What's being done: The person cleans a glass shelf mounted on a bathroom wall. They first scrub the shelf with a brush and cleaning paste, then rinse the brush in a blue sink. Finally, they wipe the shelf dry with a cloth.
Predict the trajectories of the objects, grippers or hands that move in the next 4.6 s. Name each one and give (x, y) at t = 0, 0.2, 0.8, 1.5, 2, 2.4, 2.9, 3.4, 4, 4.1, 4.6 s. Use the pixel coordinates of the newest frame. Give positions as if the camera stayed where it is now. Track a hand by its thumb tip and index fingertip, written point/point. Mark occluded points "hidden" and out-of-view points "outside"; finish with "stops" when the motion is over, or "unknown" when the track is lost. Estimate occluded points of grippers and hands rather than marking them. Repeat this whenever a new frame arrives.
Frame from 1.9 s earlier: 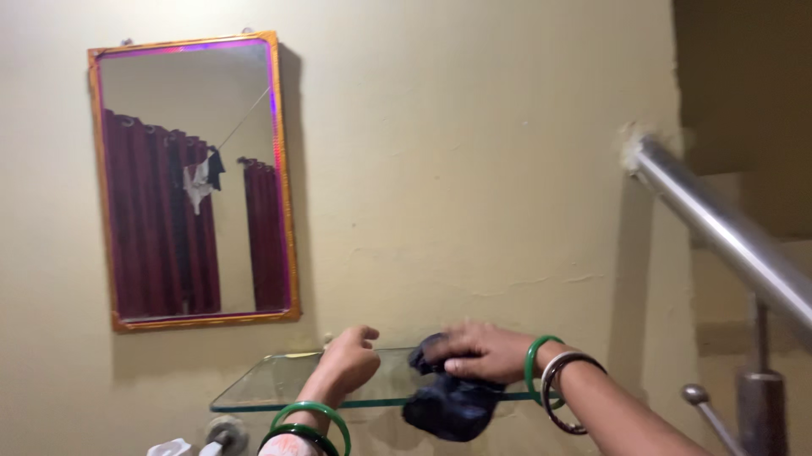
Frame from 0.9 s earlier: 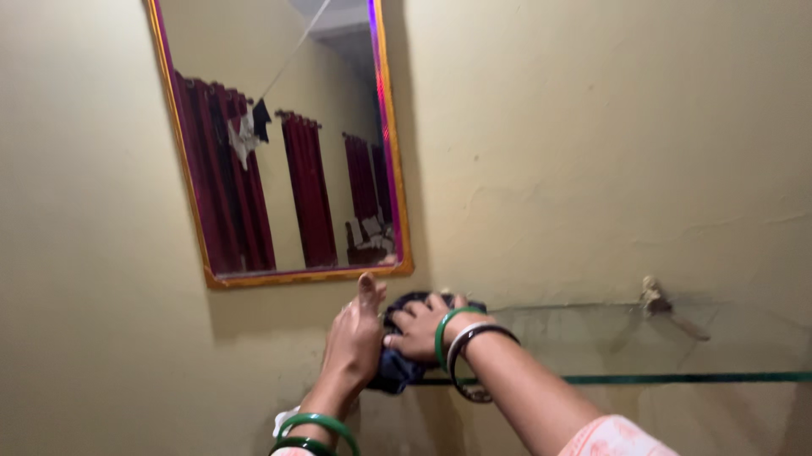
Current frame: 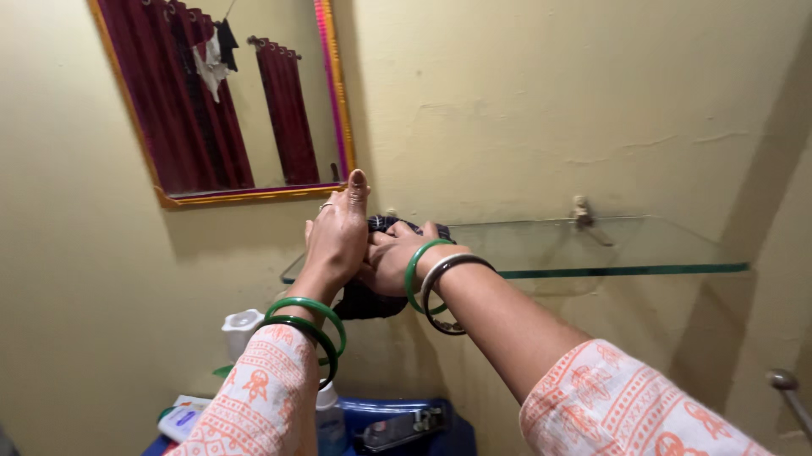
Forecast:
dark checked cloth: (383, 276) (437, 282) (595, 273) (624, 238) (725, 282) (672, 413) outside outside outside outside outside
left hand: (356, 175)/(361, 187) (403, 176)/(397, 181) (516, 169)/(492, 187) (560, 192)/(515, 198) (531, 214)/(540, 184) (499, 203)/(495, 215) (275, 406)/(277, 432) outside outside outside outside
right hand: (352, 272)/(349, 259) (395, 265)/(395, 256) (540, 246)/(512, 234) (585, 227)/(573, 208) (688, 242)/(680, 236) (499, 279)/(492, 260) outside/(255, 442) outside outside outside outside

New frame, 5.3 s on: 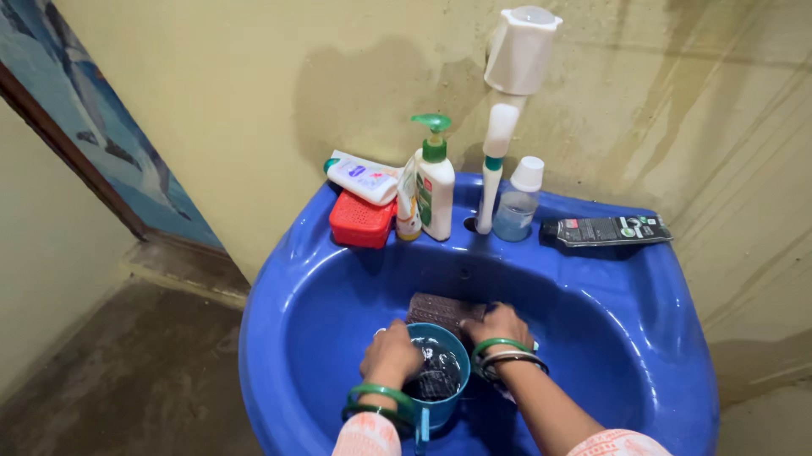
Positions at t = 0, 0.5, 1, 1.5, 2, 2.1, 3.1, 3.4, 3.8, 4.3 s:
dark checked cloth: (434, 372) (434, 372) (434, 372) (426, 341) (405, 346) (419, 350) (489, 333) (459, 327) (446, 321) (455, 334)
brown holder with toothbrushes: (459, 319) (528, 320) (539, 327) (532, 341) stops
teal plastic mug: (429, 376) (441, 365) (440, 349) (435, 346) (421, 352) (426, 362) (453, 427) stops
left hand: (413, 349)/(401, 326) (403, 346)/(403, 328) (410, 342)/(401, 327) (419, 351)/(399, 333) (419, 345)/(400, 310) (426, 349)/(409, 292) (449, 283)/(447, 246) (427, 295)/(427, 240) (449, 343)/(430, 229) (472, 319)/(451, 242)
right hand: (463, 320)/(489, 314) (484, 330)/(495, 313) (491, 323)/(491, 326) (431, 361)/(414, 353) (426, 333)/(427, 332) (429, 309)/(425, 314) (449, 345)/(447, 267) (424, 314)/(440, 268) (428, 285)/(434, 240) (448, 261)/(424, 223)

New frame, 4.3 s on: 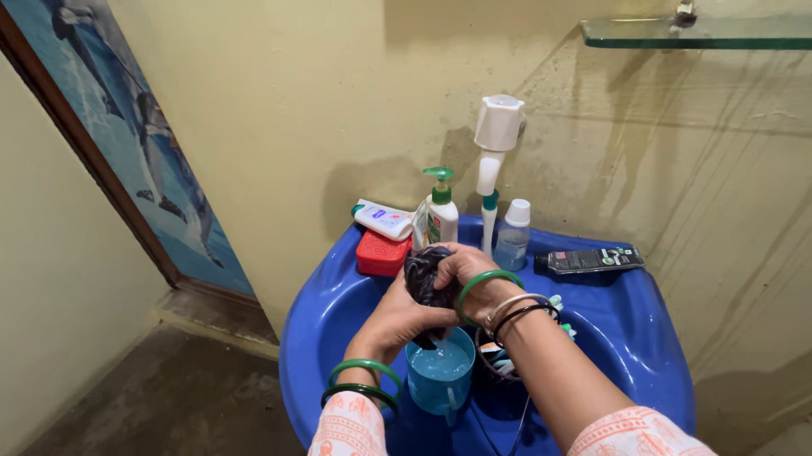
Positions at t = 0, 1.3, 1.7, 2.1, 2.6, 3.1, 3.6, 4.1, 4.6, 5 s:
dark checked cloth: (429, 285) (438, 296) (437, 299) (417, 275) (417, 284) (411, 281) (406, 278) (400, 275) (406, 264) (415, 278)
left hand: (457, 318)/(441, 264) (433, 315)/(423, 303) (424, 300)/(420, 291) (411, 294)/(398, 288) (429, 326)/(412, 314) (417, 302)/(412, 292) (414, 296)/(409, 292) (401, 284)/(389, 280) (423, 318)/(398, 303) (426, 314)/(418, 311)
right hand: (439, 280)/(421, 252) (440, 301)/(439, 287) (443, 312)/(442, 302) (432, 287)/(413, 239) (416, 287)/(397, 260) (438, 305)/(439, 298) (437, 314)/(435, 310) (415, 271)/(394, 236) (415, 279)/(388, 257) (423, 299)/(430, 281)

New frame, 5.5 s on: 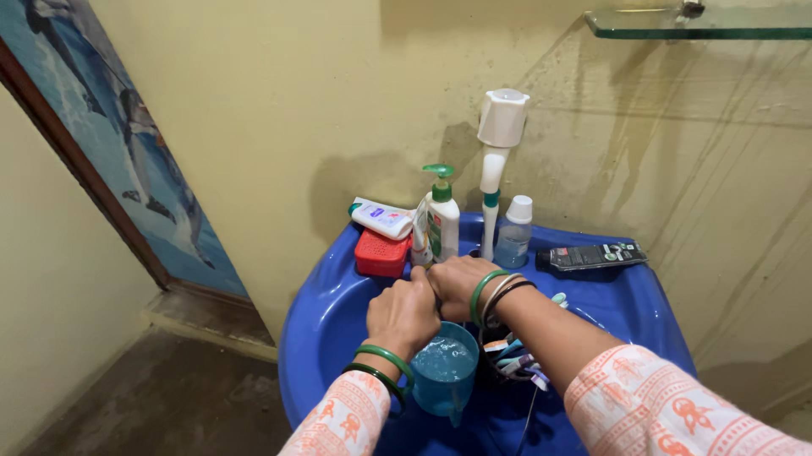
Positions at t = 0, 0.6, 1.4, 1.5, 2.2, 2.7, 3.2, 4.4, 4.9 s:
dark checked cloth: (435, 299) (438, 300) (493, 316) (521, 308) outside outside outside outside outside
left hand: (425, 306)/(416, 285) (423, 306)/(421, 255) (512, 312)/(492, 288) (536, 300)/(515, 284) outside/(801, 152) outside outside outside outside
right hand: (448, 309)/(447, 302) (453, 312)/(447, 306) (502, 268)/(494, 268) (530, 255)/(522, 262) outside outside outside outside/(797, 1) (722, 2)/outside

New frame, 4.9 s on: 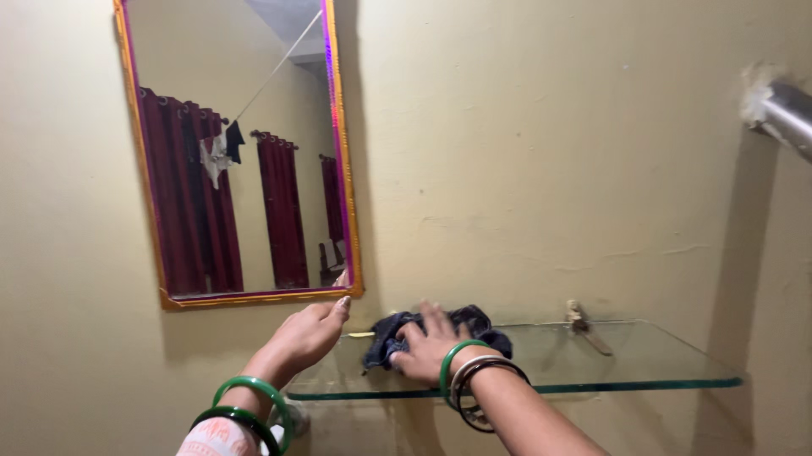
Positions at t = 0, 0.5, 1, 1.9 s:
dark checked cloth: (434, 337) (392, 337) (376, 350) (532, 350)
left hand: (344, 302)/(340, 315) (328, 309)/(332, 322) (345, 303)/(345, 329) (460, 318)/(438, 338)
right hand: (390, 359)/(397, 331) (332, 362)/(337, 340) (292, 412)/(292, 383) (544, 395)/(472, 352)

